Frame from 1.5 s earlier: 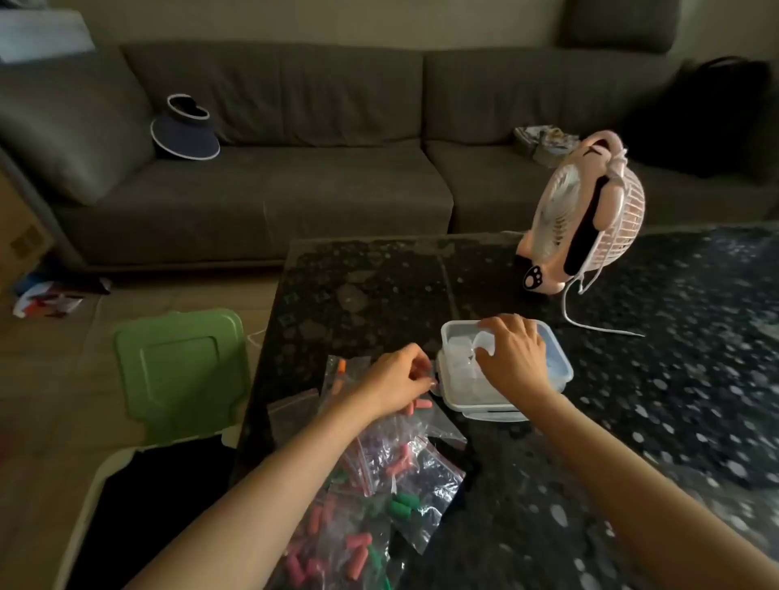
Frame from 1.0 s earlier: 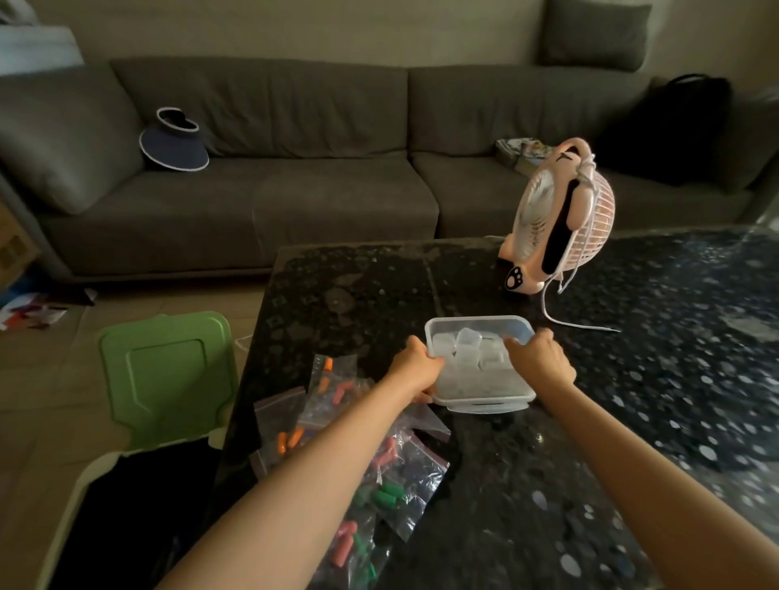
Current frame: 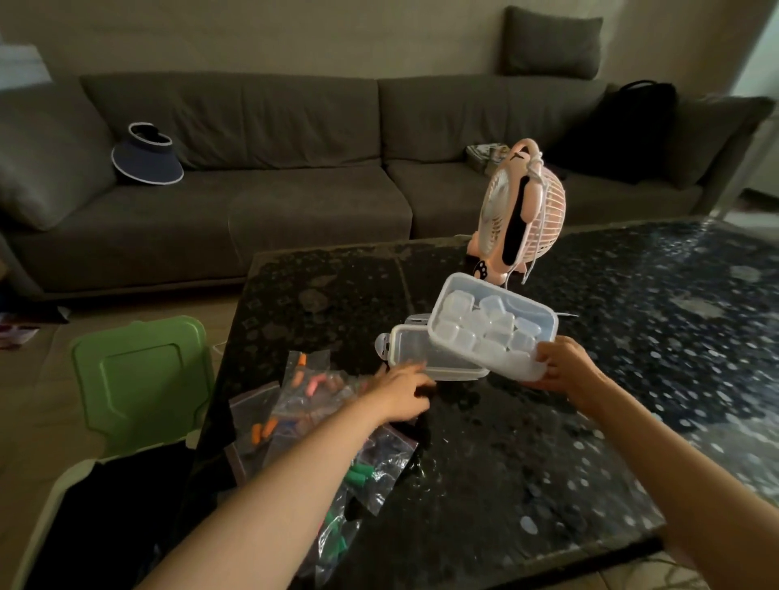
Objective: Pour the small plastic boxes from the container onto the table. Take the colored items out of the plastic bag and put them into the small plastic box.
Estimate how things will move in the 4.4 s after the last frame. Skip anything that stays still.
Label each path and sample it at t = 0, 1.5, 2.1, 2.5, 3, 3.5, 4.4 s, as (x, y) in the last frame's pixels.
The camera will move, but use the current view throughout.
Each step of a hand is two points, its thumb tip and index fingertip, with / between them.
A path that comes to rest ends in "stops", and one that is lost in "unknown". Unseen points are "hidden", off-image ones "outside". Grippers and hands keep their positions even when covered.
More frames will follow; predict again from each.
large clear plastic container: (492, 326) (454, 335) (438, 319) (435, 318) (424, 312) (423, 317) (421, 320)
pile of small clear plastic boxes: (488, 328) (455, 404) (450, 412) stops
left hand: (426, 396)/(435, 380) (494, 433)/(393, 371) (474, 439)/(391, 356) (432, 375)/(385, 345) (415, 356)/(398, 356) (384, 351)/(374, 373) (306, 456)/(317, 414)
right hand: (530, 360)/(530, 342) (478, 388)/(502, 321) (481, 322)/(478, 315) (482, 305)/(487, 304) (476, 331)/(484, 319) (456, 332)/(455, 318) (373, 420)/(365, 401)

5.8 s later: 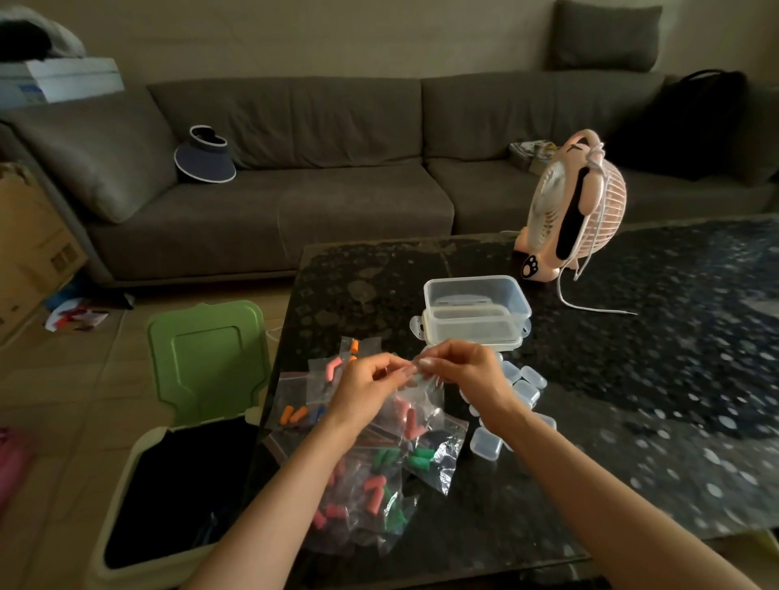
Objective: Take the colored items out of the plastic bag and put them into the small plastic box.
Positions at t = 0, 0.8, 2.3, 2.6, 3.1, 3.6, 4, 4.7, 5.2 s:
small clear zip bag: (411, 399) (387, 406) (381, 422) (387, 424) (396, 415) (437, 399) (435, 390) (446, 386) (440, 380)
pair of pink foam earplugs: (411, 423) (384, 428) (369, 440) (386, 445) (403, 448) (461, 414) (465, 386) (454, 384) (444, 388)
left hand: (412, 368)/(418, 368) (393, 382)/(387, 371) (391, 397)/(376, 385) (403, 395)/(388, 383) (402, 370)/(397, 383) (411, 383)/(406, 391) (414, 390)/(418, 398) (427, 394)/(428, 405) (422, 382)/(427, 395)
right hand: (421, 364)/(419, 364) (401, 389)/(395, 376) (404, 391)/(399, 390) (405, 387)/(404, 384) (409, 371)/(411, 398) (446, 384)/(441, 375) (475, 391)/(470, 379) (475, 372)/(473, 364) (473, 358)/(468, 354)

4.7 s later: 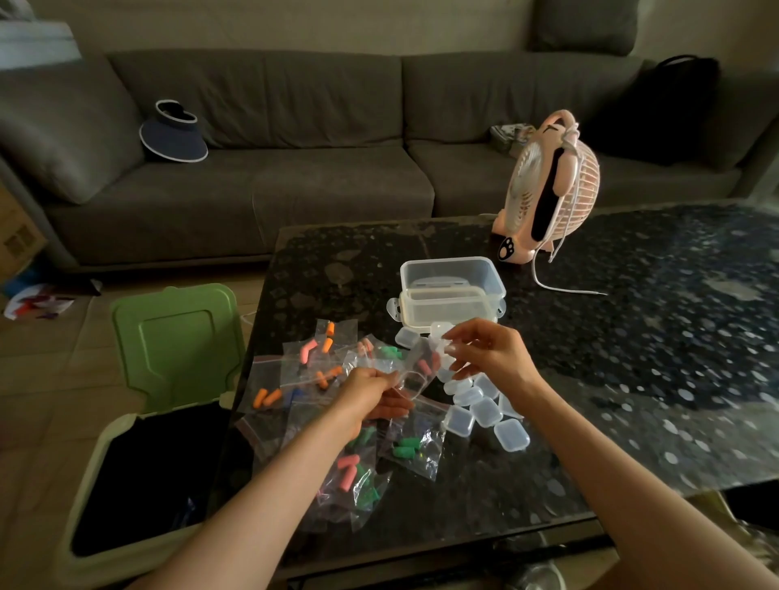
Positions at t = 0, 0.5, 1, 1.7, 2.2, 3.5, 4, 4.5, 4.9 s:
small clear zip bag: (420, 366) (414, 360) (348, 352) (351, 365) hidden hidden hidden hidden hidden
pair of pink foam earplugs: (428, 364) (419, 368) (419, 370) (419, 370) hidden (418, 367) (398, 358) (371, 384) (371, 379)
small clear hinged box: hidden hidden (449, 368) (425, 357) (378, 371) (361, 366) (368, 372) stops
left hand: (402, 374)/(403, 385) (396, 362)/(402, 376) (328, 346)/(322, 352) (360, 364)/(348, 347) (400, 383)/(378, 355) (378, 379)/(350, 351) (375, 388)/(353, 360) (384, 388)/(356, 358) (386, 384)/(361, 354)
right hand: (449, 351)/(447, 344) (446, 338)/(442, 334) (442, 382)/(459, 366) (416, 358)/(418, 344) (377, 381)/(366, 356) (420, 362)/(418, 360) (402, 351)/(399, 354) (380, 364)/(379, 349) (375, 371)/(369, 366)

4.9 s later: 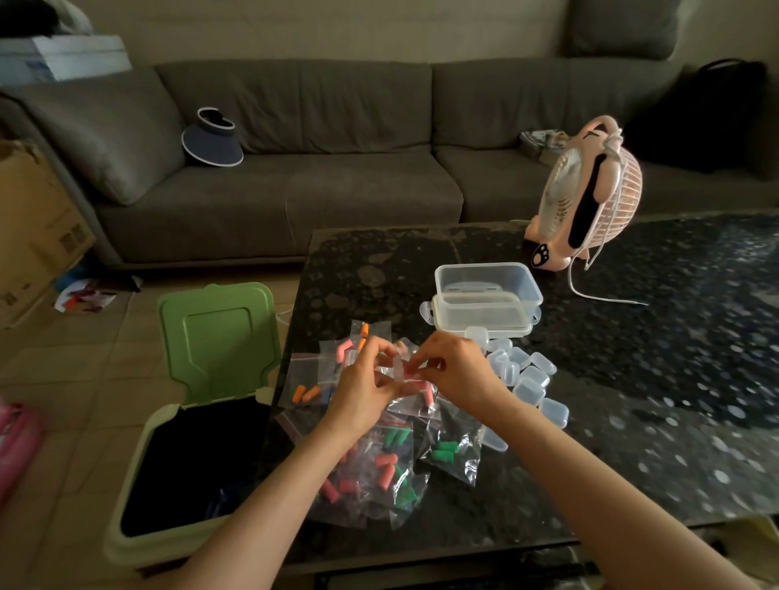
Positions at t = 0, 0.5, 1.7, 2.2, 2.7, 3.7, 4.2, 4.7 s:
small clear zip bag: hidden hidden hidden hidden hidden (380, 374) (295, 322) hidden
pair of pink foam earplugs: (410, 380) (402, 371) (473, 290) (476, 303) stops
small clear hinged box: (407, 373) (403, 370) (473, 291) (476, 303) stops
small clear zip bag: (419, 391) (419, 391) (419, 391) (421, 382) (419, 374) (419, 390) (411, 389) (411, 392)
pair of pink foam earplugs: (427, 395) (427, 395) (427, 395) (427, 395) (424, 373) (424, 408) (420, 411) (419, 416)
left hand: (425, 385)/(401, 355) (422, 376)/(406, 351) (409, 383)/(409, 380) (412, 400)/(414, 385) (408, 362)/(408, 359) (384, 375)/(374, 349) (277, 332)/(284, 325) (195, 443)/(185, 448)
right hand: (413, 372)/(407, 367) (408, 369)/(411, 354) (478, 304)/(487, 295) (453, 357)/(446, 351) (427, 370)/(418, 357) (428, 363)/(428, 368) (420, 363)/(418, 366) (420, 365)/(420, 367)

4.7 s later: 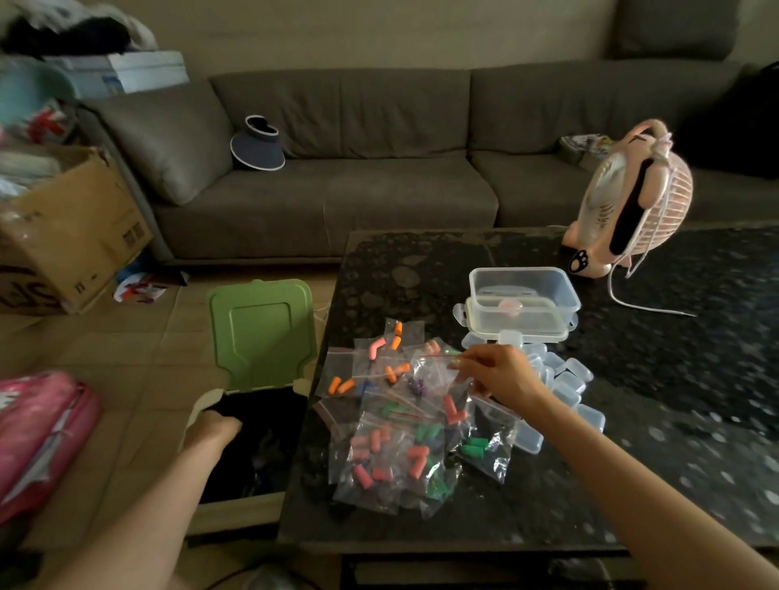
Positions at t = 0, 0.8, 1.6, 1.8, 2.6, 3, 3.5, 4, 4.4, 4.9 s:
small clear zip bag: (443, 389) (446, 386) (440, 384) (441, 385) (440, 393) (437, 393) (443, 393) (456, 384) (455, 380) (447, 373)
pair of pink foam earplugs: (453, 410) (453, 404) (434, 399) (438, 404) (435, 413) (427, 406) (440, 401) (464, 408) (463, 392) (462, 374)
left hand: (237, 427)/(228, 430) (441, 360)/(448, 356) (462, 359)/(439, 361) (442, 361)/(440, 359) (456, 368)/(440, 362) (444, 365)/(450, 354) (460, 375)/(451, 373) (441, 348)/(436, 358) (431, 366)/(429, 377) (427, 377)/(436, 386)
right hand: (454, 364)/(453, 366) (456, 360)/(455, 361) (461, 371)/(454, 358) (465, 371)/(457, 356) (464, 375)/(462, 366) (464, 381)/(449, 369) (475, 383)/(459, 369) (485, 403)/(468, 377) (477, 387)/(477, 374) (475, 371)/(473, 360)

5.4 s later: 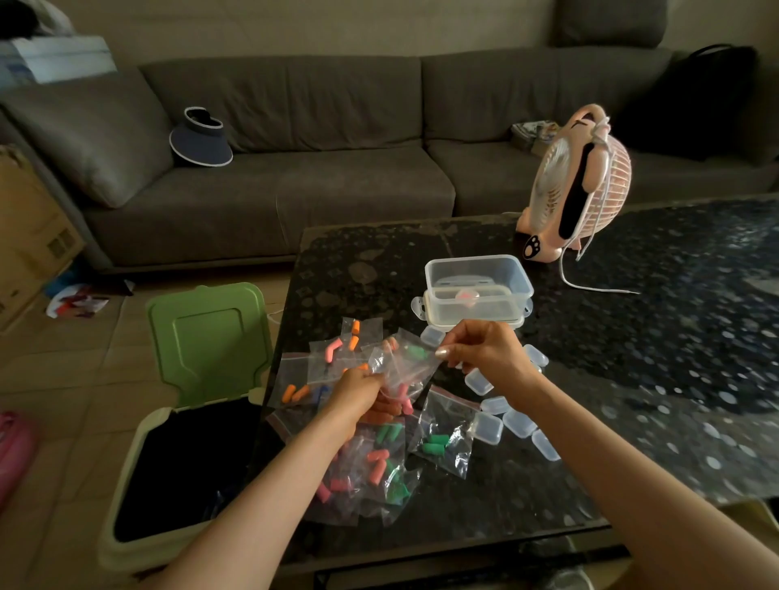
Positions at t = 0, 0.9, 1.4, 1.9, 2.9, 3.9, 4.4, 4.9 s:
small clear zip bag: (408, 366) (366, 377) (376, 374) hidden hidden hidden hidden hidden
small clear hinged box: hidden (474, 376) (441, 370) (411, 374) (391, 372) (385, 373) (385, 368) (373, 371)
left hand: (386, 379)/(394, 388) (355, 368)/(347, 355) (377, 378)/(377, 357) (423, 382)/(413, 372) (412, 385)/(391, 365) (405, 395)/(387, 362) (395, 391)/(372, 362) (378, 384)/(360, 356)
right hand: (435, 354)/(445, 354) (472, 372)/(469, 361) (440, 368)/(436, 356) (419, 373)/(415, 358) (387, 368)/(387, 356) (399, 365)/(396, 355) (401, 363)/(402, 359) (402, 394)/(407, 391)

